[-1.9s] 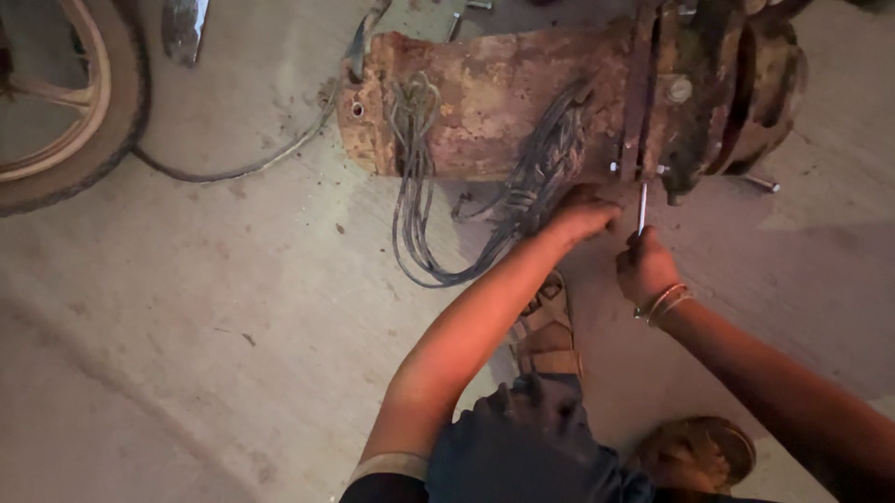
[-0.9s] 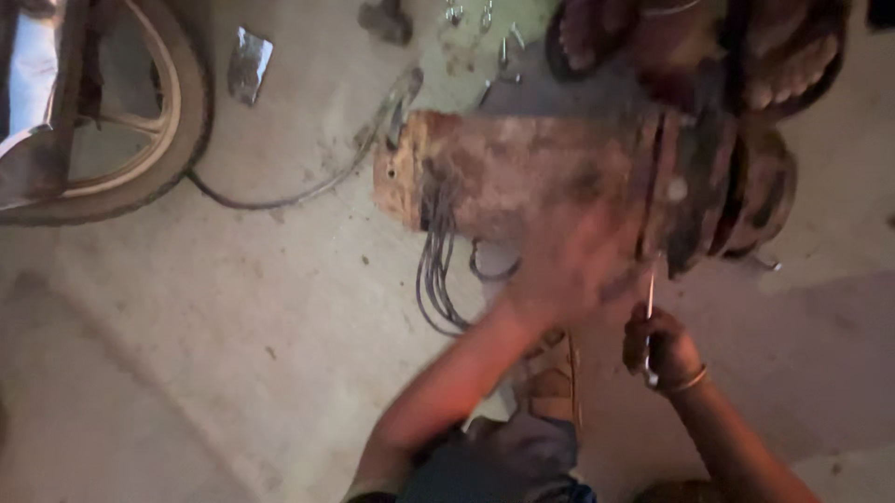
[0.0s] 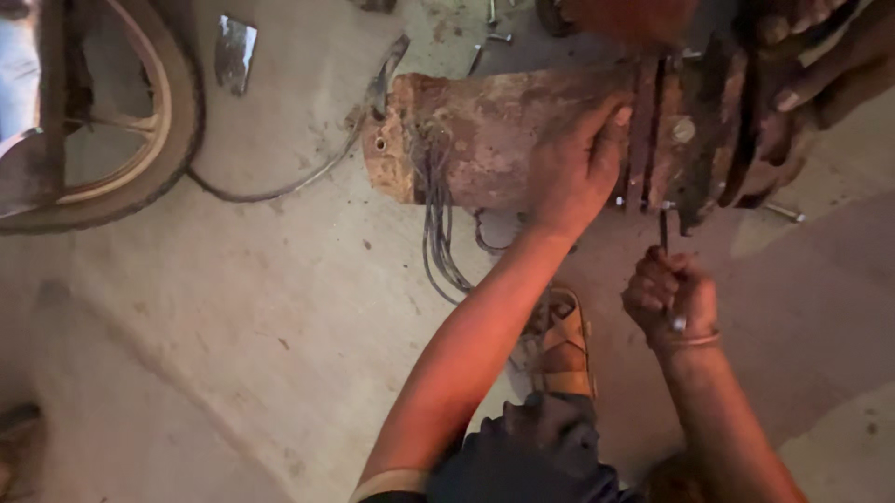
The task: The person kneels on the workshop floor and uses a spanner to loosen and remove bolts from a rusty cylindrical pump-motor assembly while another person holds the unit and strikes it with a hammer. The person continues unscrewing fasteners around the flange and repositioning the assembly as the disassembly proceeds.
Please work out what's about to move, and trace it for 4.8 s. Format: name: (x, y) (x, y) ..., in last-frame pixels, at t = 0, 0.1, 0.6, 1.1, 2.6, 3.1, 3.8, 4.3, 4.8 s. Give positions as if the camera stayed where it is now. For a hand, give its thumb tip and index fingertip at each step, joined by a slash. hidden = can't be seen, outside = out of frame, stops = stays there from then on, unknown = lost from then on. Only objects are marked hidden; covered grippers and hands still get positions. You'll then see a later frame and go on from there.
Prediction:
rusty pump-motor assembly: (580, 137) (582, 138) (576, 136) (459, 173) (459, 173) (459, 173) (582, 131) (580, 136) (578, 145)
silver ring spanner: (668, 265) (675, 252) (678, 255) (701, 276) hidden hidden (682, 269) (694, 271) (694, 256)
left hand: (625, 116)/(624, 99) (625, 117)/(625, 95) (610, 160)/(596, 130) (631, 259)/(618, 226) unknown
right hand: (672, 261)/(671, 260) (679, 251)/(674, 251) (669, 228)/(649, 229) (698, 257)/(681, 258) unknown

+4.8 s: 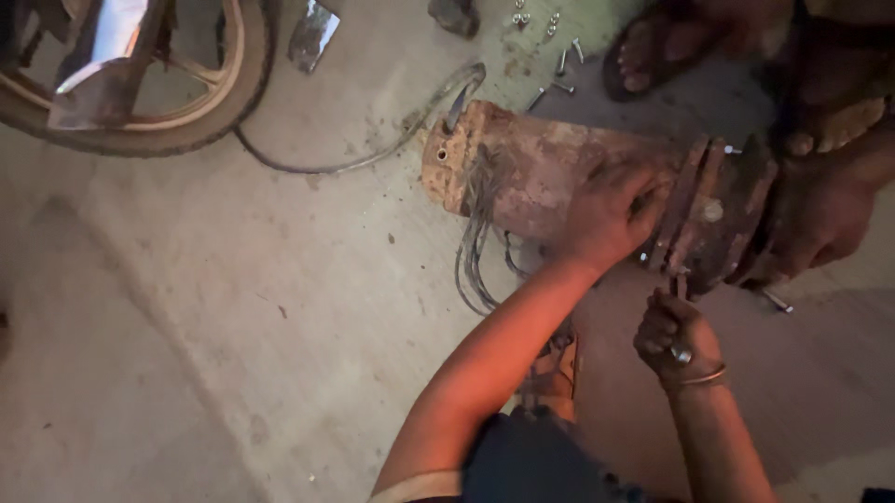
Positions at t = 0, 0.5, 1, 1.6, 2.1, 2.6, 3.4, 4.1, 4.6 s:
rusty pump-motor assembly: (608, 193) (613, 190) (616, 192) (616, 192) (620, 194) (587, 193) (588, 170) (620, 189) (630, 187)
silver ring spanner: (681, 313) (680, 311) (674, 338) (660, 321) (653, 316) (644, 329) (658, 322) (670, 333) (691, 349)
left hand: (663, 190)/(657, 168) (656, 192)/(653, 166) (645, 318)/(655, 298) (652, 291)/(650, 263) (681, 189)/(673, 161) (662, 183)/(657, 172) (684, 133)/(674, 117) (685, 183)/(679, 166) (650, 223)/(644, 200)
right hand: (663, 294)/(663, 304) (661, 296)/(640, 290) (660, 336)/(652, 335) (651, 325)/(659, 322) (632, 326)/(644, 319) (628, 324)/(629, 323) (660, 322)/(636, 343) (671, 325)/(659, 369) (671, 341)/(669, 354)

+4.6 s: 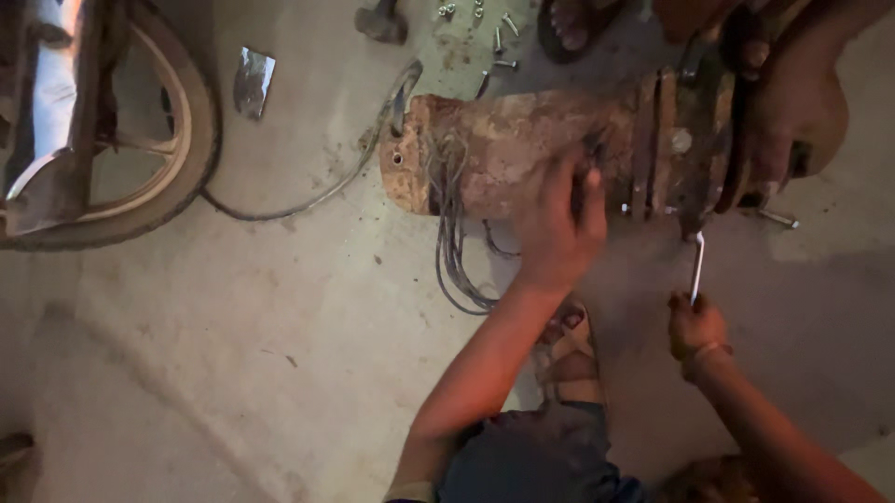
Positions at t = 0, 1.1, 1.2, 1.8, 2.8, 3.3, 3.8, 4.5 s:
silver ring spanner: (694, 296) (685, 263) (688, 260) (739, 253) (630, 382) stops
left hand: (599, 181)/(588, 160) (644, 236)/(627, 214) (643, 240)/(627, 210) (647, 230)/(634, 220) (641, 235)/(634, 204) (640, 243)/(635, 221) stops
right hand: (672, 294)/(675, 306) (671, 263)/(673, 275) (674, 260)/(682, 271) (727, 240)/(689, 259) (689, 218)/(699, 196) (691, 210)/(690, 161) (720, 201)/(717, 145) (696, 228)/(712, 129)

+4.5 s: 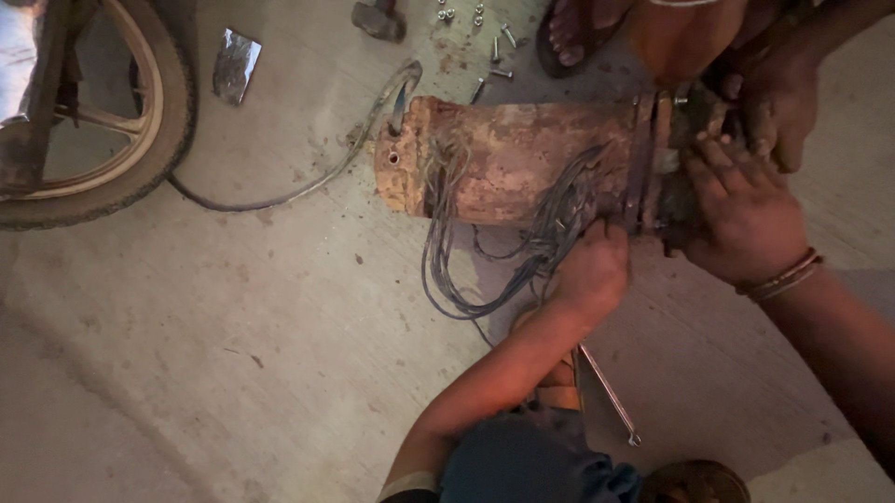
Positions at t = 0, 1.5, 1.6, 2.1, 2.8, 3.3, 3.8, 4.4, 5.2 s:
rusty pump-motor assembly: (573, 165) (573, 165) (572, 165) (572, 167) (573, 164) (573, 162) (573, 161) (578, 155) (559, 146)
silver ring spanner: (606, 388) (664, 275) (663, 268) (653, 252) (663, 249) (855, 180) (715, 29) stops
left hand: (616, 254)/(614, 232) (620, 240)/(605, 230) (616, 242)/(606, 228) (611, 245)/(606, 234) (604, 249)/(611, 223) (621, 243)/(614, 222) (619, 248)/(611, 219) (614, 242)/(616, 223) (614, 200)/(611, 193)
right hand: (673, 245)/(693, 153) (656, 271)/(654, 269) (649, 266)/(650, 260) (640, 271)/(650, 259) (658, 298)/(655, 283) (778, 258)/(796, 239) (731, 276)/(741, 244) (720, 225)/(732, 218) (681, 220)/(684, 208)

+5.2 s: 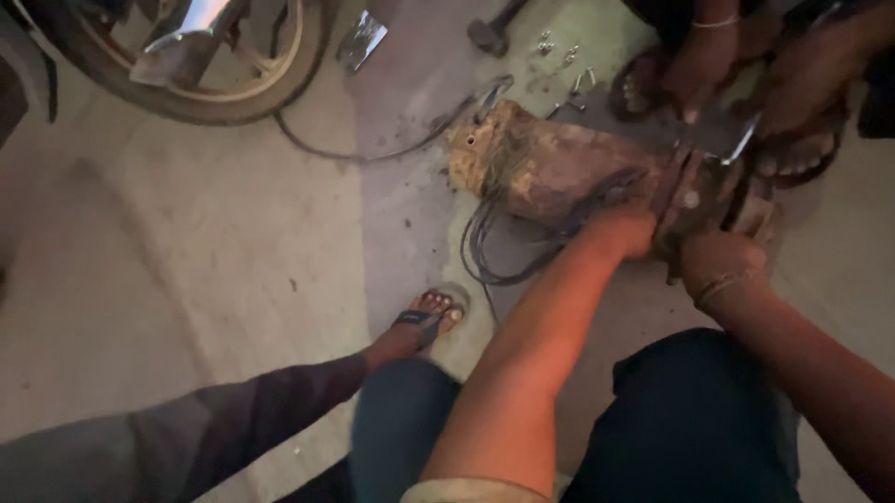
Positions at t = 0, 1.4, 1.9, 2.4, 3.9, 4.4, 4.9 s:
rusty pump-motor assembly: (608, 182) (601, 177) (595, 174) (591, 173) (582, 163) (584, 167) (596, 174)
right hand: (696, 272)/(701, 265) (702, 257)/(713, 245) (699, 252)/(713, 236) (693, 255)/(725, 239) (694, 252)/(729, 233) (686, 261)/(722, 236) (687, 267)/(726, 243)

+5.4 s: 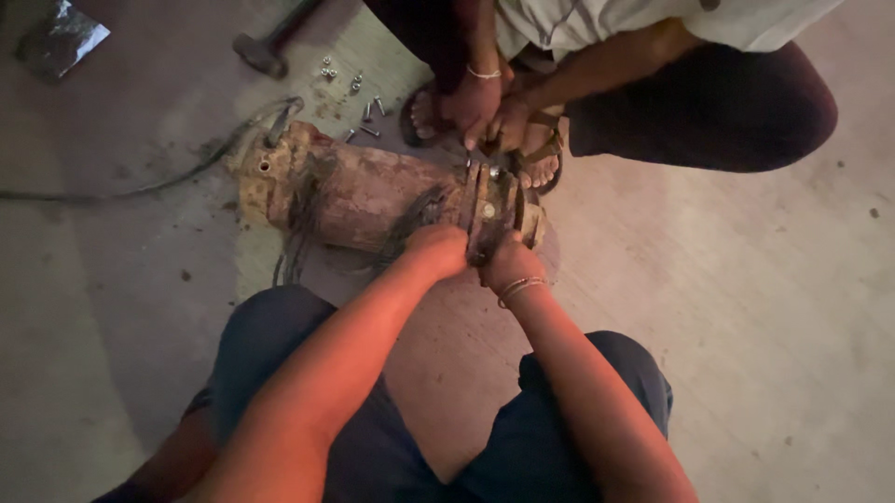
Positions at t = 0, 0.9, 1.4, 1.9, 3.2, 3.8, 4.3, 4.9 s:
silver ring spanner: (502, 147) (502, 147) (502, 147) (502, 147) (537, 317) (500, 322) (511, 317) (501, 324)
small dark spanner: (468, 156) (468, 156) (468, 156) (468, 156) (425, 322) (446, 300) hidden hidden
left hand: (456, 254)/(457, 250) (458, 258)/(458, 254) (462, 257)/(462, 251) (466, 253)/(461, 248) (415, 301)/(421, 304) (440, 312)/(452, 304) (435, 284)/(432, 282) (450, 270)/(442, 241)
right hand: (483, 271)/(516, 243) (491, 272)/(518, 246) (488, 268)/(519, 247) (482, 265)/(516, 238) (490, 299)/(489, 295) (466, 314)/(455, 304) (493, 298)/(490, 302) (488, 302)/(487, 313)

